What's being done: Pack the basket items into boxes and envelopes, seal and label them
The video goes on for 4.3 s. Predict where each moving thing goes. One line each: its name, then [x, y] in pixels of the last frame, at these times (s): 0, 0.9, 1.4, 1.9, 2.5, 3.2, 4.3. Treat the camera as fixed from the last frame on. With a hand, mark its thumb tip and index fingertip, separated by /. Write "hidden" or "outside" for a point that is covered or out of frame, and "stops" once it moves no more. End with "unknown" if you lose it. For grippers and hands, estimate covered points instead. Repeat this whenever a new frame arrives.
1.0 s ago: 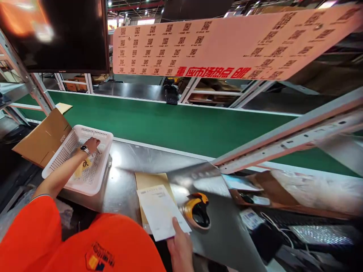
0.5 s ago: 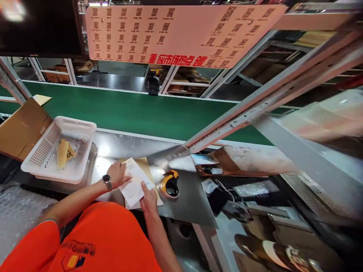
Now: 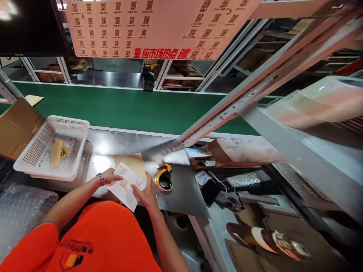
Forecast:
white paper sheet: [127, 186] [136, 179] [137, 181] [133, 183] [126, 198] [126, 198] [135, 180]
small clear packet with beige card: [124, 183] [137, 179] [137, 180] hidden hidden [130, 176] [135, 179]
small tan "beauty" paper sleeve: [59, 151] [59, 151] [58, 151] [64, 140] [119, 184] [114, 194] [114, 156]
left hand: [126, 180]/[122, 180] [123, 166]/[121, 163] [64, 155]/[56, 159] [62, 148]/[62, 149] [108, 179]/[109, 180] [118, 184]/[114, 185] [111, 164]/[112, 163]
right hand: [130, 184]/[142, 171] [135, 185]/[143, 173] [132, 179]/[144, 171] [131, 172]/[135, 165] [119, 178]/[120, 176] [129, 181]/[132, 183] [132, 191]/[146, 171]

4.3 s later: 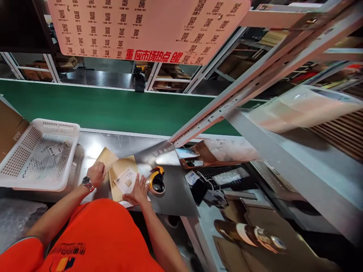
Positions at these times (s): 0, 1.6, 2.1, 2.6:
white paper sheet: [128, 184] [122, 191] [127, 190] [127, 191]
small clear packet with beige card: [128, 182] [121, 187] [125, 188] [126, 189]
small tan "beauty" paper sleeve: [106, 160] [97, 172] stops
right hand: [125, 196]/[138, 173] [126, 201]/[126, 188] [129, 202]/[132, 182] [131, 203]/[131, 190]

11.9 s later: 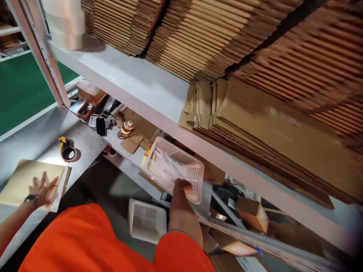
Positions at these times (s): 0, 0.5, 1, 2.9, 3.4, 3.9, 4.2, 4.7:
white printed shipping label: outside outside outside outside outside outside outside [24, 215]
left hand: [48, 200]/[55, 178] [49, 210]/[58, 178] [56, 208]/[64, 178] unknown

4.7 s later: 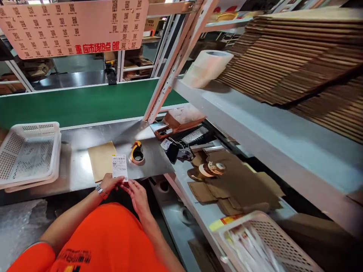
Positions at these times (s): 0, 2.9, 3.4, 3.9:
white printed shipping label: [120, 168] hidden [111, 169] [111, 167]
left hand: [126, 177]/[124, 179] [107, 189]/[110, 190] [95, 183]/[96, 185] [89, 180]/[87, 183]

